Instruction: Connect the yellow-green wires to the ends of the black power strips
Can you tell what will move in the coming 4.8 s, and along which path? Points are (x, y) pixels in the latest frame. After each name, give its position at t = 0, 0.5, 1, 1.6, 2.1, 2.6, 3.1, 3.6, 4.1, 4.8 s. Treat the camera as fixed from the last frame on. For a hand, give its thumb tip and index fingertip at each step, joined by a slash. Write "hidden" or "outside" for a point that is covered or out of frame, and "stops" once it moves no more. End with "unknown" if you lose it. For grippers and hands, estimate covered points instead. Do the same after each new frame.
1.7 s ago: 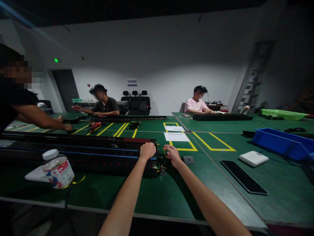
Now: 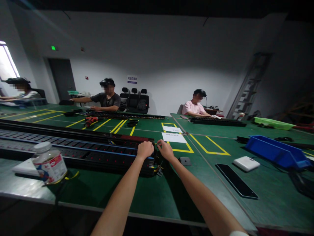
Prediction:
right hand: (159, 146)/(157, 144) (159, 144)/(158, 143) (159, 144)/(157, 145) (178, 154)/(178, 153) (179, 161)/(179, 156) (176, 161)/(176, 154) (176, 162)/(175, 155) stops

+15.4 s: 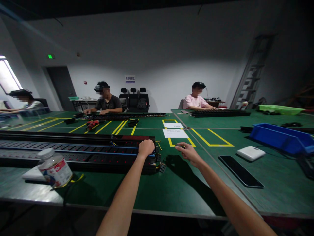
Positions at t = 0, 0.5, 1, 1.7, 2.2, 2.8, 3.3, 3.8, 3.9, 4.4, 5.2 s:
small dark gray end cap: (183, 147) (179, 148) (179, 149) (177, 149) stops
right hand: (175, 147)/(176, 145) (177, 147)/(178, 142) (179, 149)/(178, 142) (178, 151)/(175, 146) (178, 153)/(174, 149) stops

